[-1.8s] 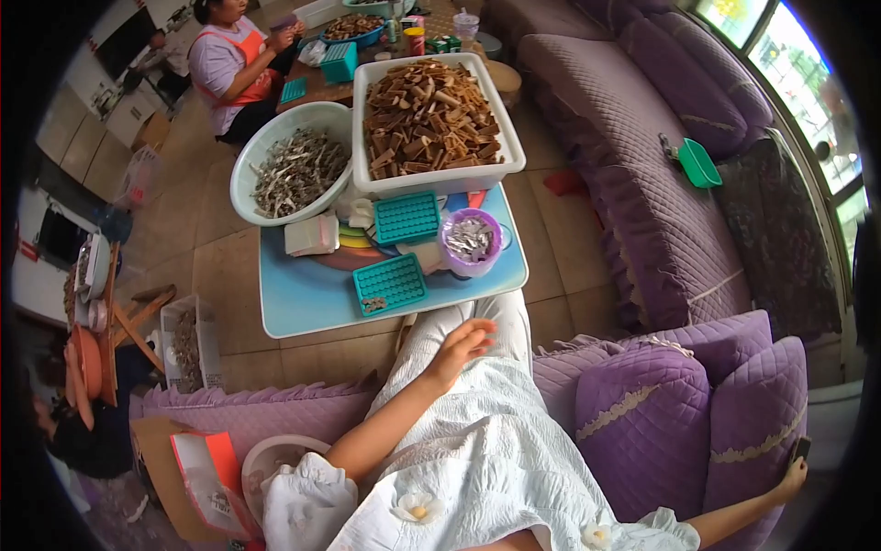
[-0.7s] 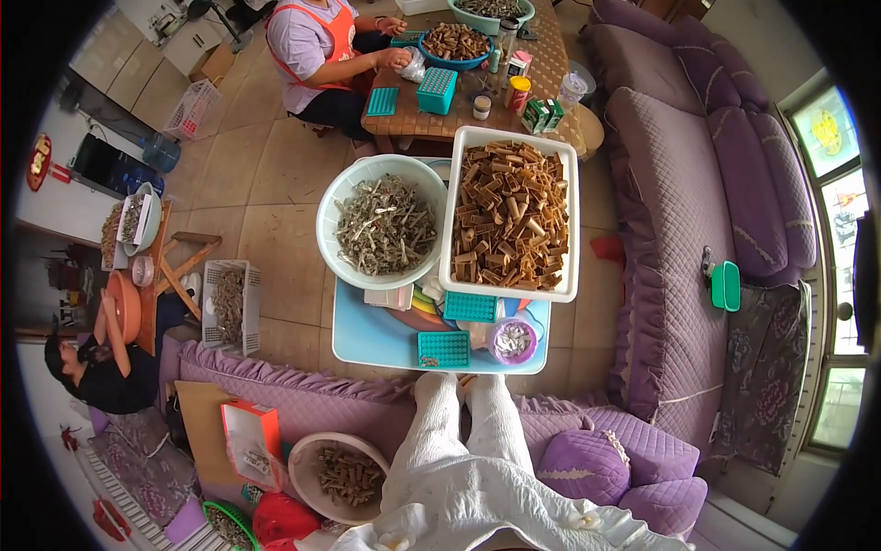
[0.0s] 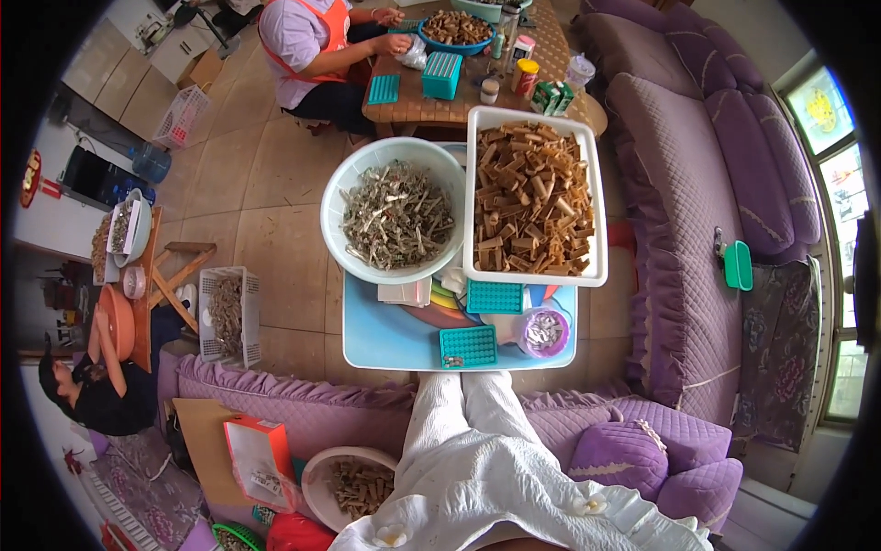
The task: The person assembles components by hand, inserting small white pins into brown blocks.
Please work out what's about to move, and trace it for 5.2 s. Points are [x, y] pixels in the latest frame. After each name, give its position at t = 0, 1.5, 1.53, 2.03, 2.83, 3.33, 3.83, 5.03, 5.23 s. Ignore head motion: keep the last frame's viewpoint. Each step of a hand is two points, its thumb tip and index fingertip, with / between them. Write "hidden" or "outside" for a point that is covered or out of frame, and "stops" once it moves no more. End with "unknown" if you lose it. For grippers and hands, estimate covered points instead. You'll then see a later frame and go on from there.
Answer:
pink basin of assembled blocks: [355, 489] [355, 489] [355, 489] [331, 464] [304, 476] stops
brown block: hidden hidden hidden hidden hidden hidden [556, 247] [561, 367] [553, 389]
left hand: [376, 453]/[378, 453] [341, 352]/[332, 339] [341, 353]/[332, 340] [406, 445]/[392, 433] [328, 438]/[322, 436] [356, 381]/[353, 377] [390, 450]/[391, 449] [375, 472]/[372, 465] [372, 465]/[368, 457]
right hand: [587, 403]/[583, 404] [572, 364]/[565, 366] [572, 365]/[565, 366] [574, 367]/[568, 368] [576, 371]/[572, 372] [598, 299]/[600, 300] [553, 246]/[561, 243] [566, 369]/[571, 359] [558, 390]/[562, 382]

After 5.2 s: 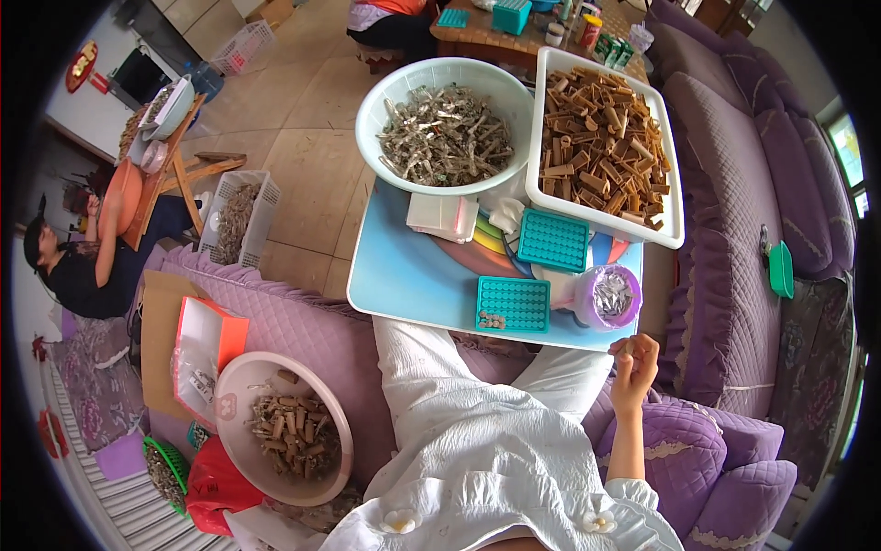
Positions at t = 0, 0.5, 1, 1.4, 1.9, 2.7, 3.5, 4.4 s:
brown block: [618, 347] [622, 340] [611, 342] [604, 338] [599, 283] [539, 290] [520, 310] [497, 314]
silver metal strip: hidden hidden hidden [394, 108] [459, 105] [530, 289] [520, 315] [497, 315]
left hand: [366, 425]/[363, 415] [351, 390]/[347, 379] [417, 131]/[411, 128] [419, 119]/[416, 116] [457, 105]/[460, 97] [529, 294]/[518, 280] [523, 315]/[533, 297] [495, 316]/[496, 294]
right hand: [625, 349]/[630, 340] [627, 336]/[636, 326] [601, 345]/[606, 342] [594, 337]/[597, 336] [598, 290]/[597, 278] [543, 306]/[544, 274] [529, 318]/[510, 312] [518, 326]/[522, 300]

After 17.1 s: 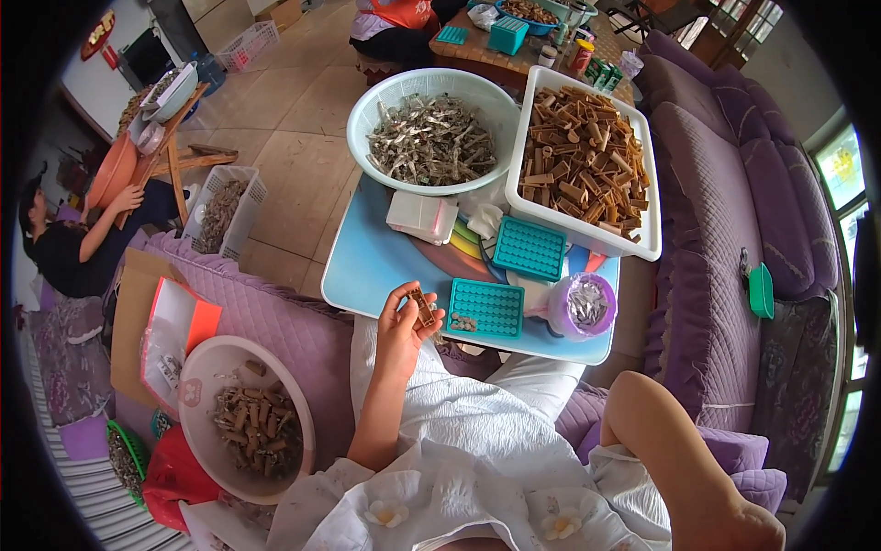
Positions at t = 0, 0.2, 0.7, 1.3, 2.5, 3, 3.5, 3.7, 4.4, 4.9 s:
brown block: [420, 307] [421, 307] [422, 309] [423, 309] [438, 320] [435, 322] [428, 321] [429, 323] [449, 322] [444, 323]
left hand: [413, 300]/[416, 284] [413, 299]/[418, 285] [412, 301]/[417, 286] [420, 307]/[418, 286] [434, 316]/[438, 296] [433, 316]/[442, 302] [424, 314]/[433, 301] [427, 317]/[435, 301] [449, 319]/[457, 303] [444, 313]/[452, 304]

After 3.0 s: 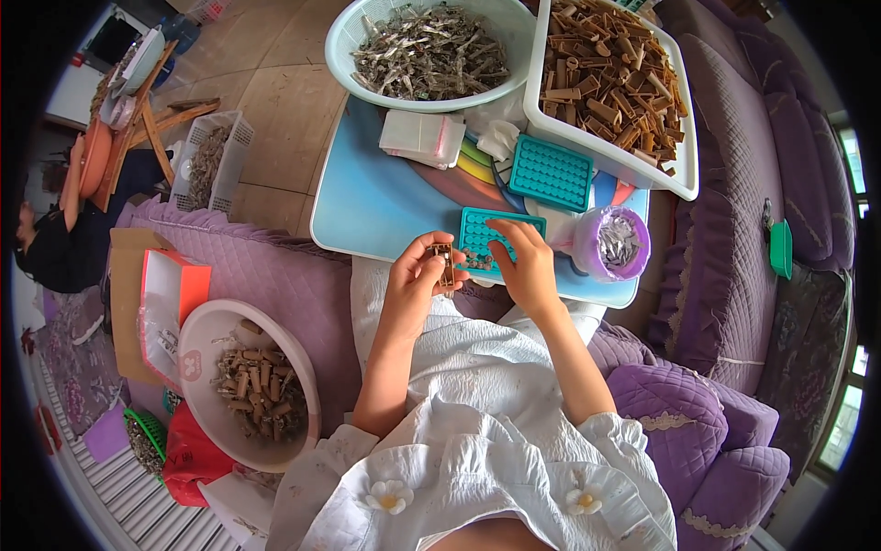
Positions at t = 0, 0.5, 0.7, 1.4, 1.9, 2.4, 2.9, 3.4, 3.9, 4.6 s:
brown block: [443, 264] [436, 264] [437, 266] [460, 263] [454, 264] [425, 258] [448, 270] [472, 273] [476, 278] [489, 281]
left hand: [441, 257]/[451, 239] [430, 256]/[441, 239] [434, 260]/[443, 239] [461, 260]/[469, 240] [454, 253]/[463, 240] [421, 247]/[431, 235] [448, 264]/[457, 248] [472, 273]/[480, 258] [475, 283]/[482, 267] [495, 288]/[505, 274]
right hand: [493, 247]/[491, 228] [476, 257]/[476, 252] [476, 253]/[476, 243] [480, 257]/[478, 249] [482, 258]/[476, 246] [495, 261]/[495, 252] [489, 256]/[489, 248] [492, 271]/[490, 264] [489, 283]/[491, 275] [498, 288]/[492, 264]

